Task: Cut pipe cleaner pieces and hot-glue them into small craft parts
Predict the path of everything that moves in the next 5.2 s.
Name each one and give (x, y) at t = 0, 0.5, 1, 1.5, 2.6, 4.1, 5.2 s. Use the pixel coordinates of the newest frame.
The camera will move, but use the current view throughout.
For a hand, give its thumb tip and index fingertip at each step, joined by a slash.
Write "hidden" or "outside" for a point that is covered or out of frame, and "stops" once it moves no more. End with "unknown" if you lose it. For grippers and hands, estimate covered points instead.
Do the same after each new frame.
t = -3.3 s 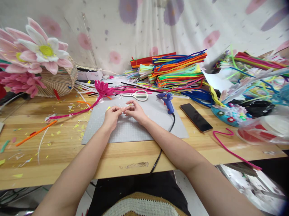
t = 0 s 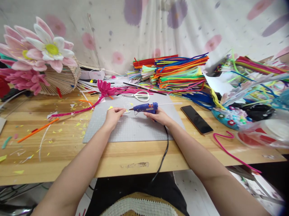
blue hot glue gun: (146, 109) (145, 109) (145, 109) (146, 109) (169, 96) (166, 101) (166, 101)
left hand: (127, 109)/(126, 110) (127, 109)/(126, 110) (127, 109)/(127, 111) (128, 109)/(127, 111) (125, 107)/(124, 110) (116, 102)/(116, 106) (123, 106)/(114, 102)
right hand: (144, 113)/(147, 116) (142, 115)/(142, 114) (142, 115)/(141, 113) (142, 114)/(141, 112) (163, 98)/(165, 102) (127, 111)/(129, 113) (127, 112)/(125, 115)

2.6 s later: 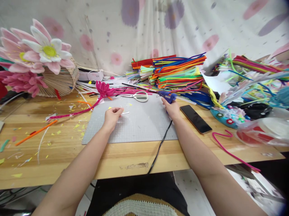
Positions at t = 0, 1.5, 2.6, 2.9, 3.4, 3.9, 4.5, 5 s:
left hand: (124, 108)/(123, 111) (115, 103)/(114, 107) (122, 107)/(113, 103) (127, 109)/(119, 104) (127, 110)/(120, 105) (124, 108)/(118, 105) (126, 109)/(118, 106) (123, 107)/(113, 106)
right hand: (162, 98)/(164, 102) (126, 112)/(128, 114) (126, 113)/(124, 116) (125, 114)/(124, 117) (126, 114)/(125, 116) (127, 110)/(131, 105) (124, 112)/(130, 105) (128, 111)/(131, 106)

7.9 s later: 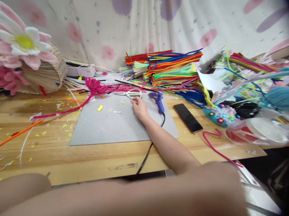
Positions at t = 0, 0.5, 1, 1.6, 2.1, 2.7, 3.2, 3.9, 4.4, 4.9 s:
blue hot glue gun: (158, 99) (158, 99) (158, 99) (158, 99) (158, 99) (158, 99) (158, 99) (158, 99) (157, 99) (137, 106)
right hand: (131, 100)/(131, 103) (130, 101)/(130, 103) (128, 109)/(125, 108) (122, 112)/(118, 106) (127, 110)/(124, 104) (126, 110)/(123, 104) (125, 109)/(123, 103) (138, 111)/(136, 111) (150, 103)/(154, 103) (134, 110)/(137, 112)

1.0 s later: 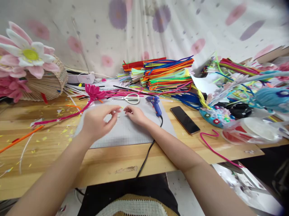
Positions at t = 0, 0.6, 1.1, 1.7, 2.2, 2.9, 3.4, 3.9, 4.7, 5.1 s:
blue hot glue gun: (154, 103) (154, 103) (154, 103) (154, 103) (154, 103) (154, 103) (154, 103) (135, 110) (131, 113) (131, 113)
left hand: (116, 115)/(116, 110) (114, 117)/(117, 110) (113, 116)/(115, 109) (108, 113)/(109, 106) (118, 114)/(117, 108) (114, 115)/(115, 115) stops
right hand: (127, 113)/(123, 112) (121, 116)/(117, 110) (125, 113)/(123, 108) (124, 114)/(122, 108) (124, 113)/(122, 107) (136, 114)/(134, 115) (148, 107)/(152, 106) (133, 113)/(135, 115) (129, 118)/(128, 115) (129, 118)/(128, 115)

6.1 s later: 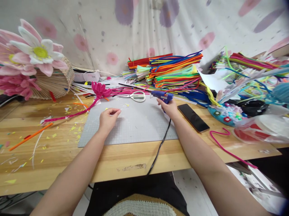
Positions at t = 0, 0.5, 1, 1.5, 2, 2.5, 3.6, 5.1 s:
short white pipe cleaner piece: (121, 110) (108, 103) (107, 105) (104, 104) (105, 105) (107, 106) (124, 114) (124, 114)
small yellow cutout: hidden hidden hidden (109, 111) (110, 111) (117, 107) (126, 112) (126, 112)
left hand: (120, 111)/(120, 111) (109, 105)/(108, 105) (108, 106)/(107, 106) (105, 104)/(103, 105) (106, 104)/(104, 106) (107, 105)/(106, 107) (123, 115)/(123, 115) (122, 115)/(123, 116)
right hand: (157, 99)/(158, 104) (159, 104)/(164, 102) (143, 113)/(140, 111) (129, 107)/(123, 100) (116, 112)/(109, 105) (121, 108)/(120, 101) (128, 112)/(127, 105) (126, 116)/(126, 106)

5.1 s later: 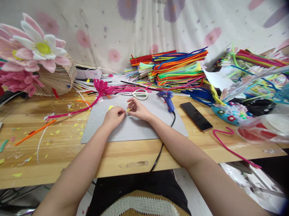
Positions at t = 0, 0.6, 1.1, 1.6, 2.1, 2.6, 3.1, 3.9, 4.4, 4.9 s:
left hand: (124, 113)/(125, 114) (119, 110)/(120, 104) (127, 108)/(128, 109) (126, 107)/(126, 109) (125, 107)/(124, 108) (127, 107)/(126, 109) (116, 103)/(118, 103) (127, 108)/(127, 110) (128, 108)/(126, 110) (128, 105)/(126, 107)
right hand: (128, 114)/(128, 103) (129, 111)/(130, 101) (128, 110)/(131, 99) (128, 110)/(130, 100) (135, 100)/(137, 97) (129, 109)/(130, 101) (129, 109)/(131, 102) (128, 110)/(130, 102) (128, 109)/(130, 101) (127, 107)/(130, 101)

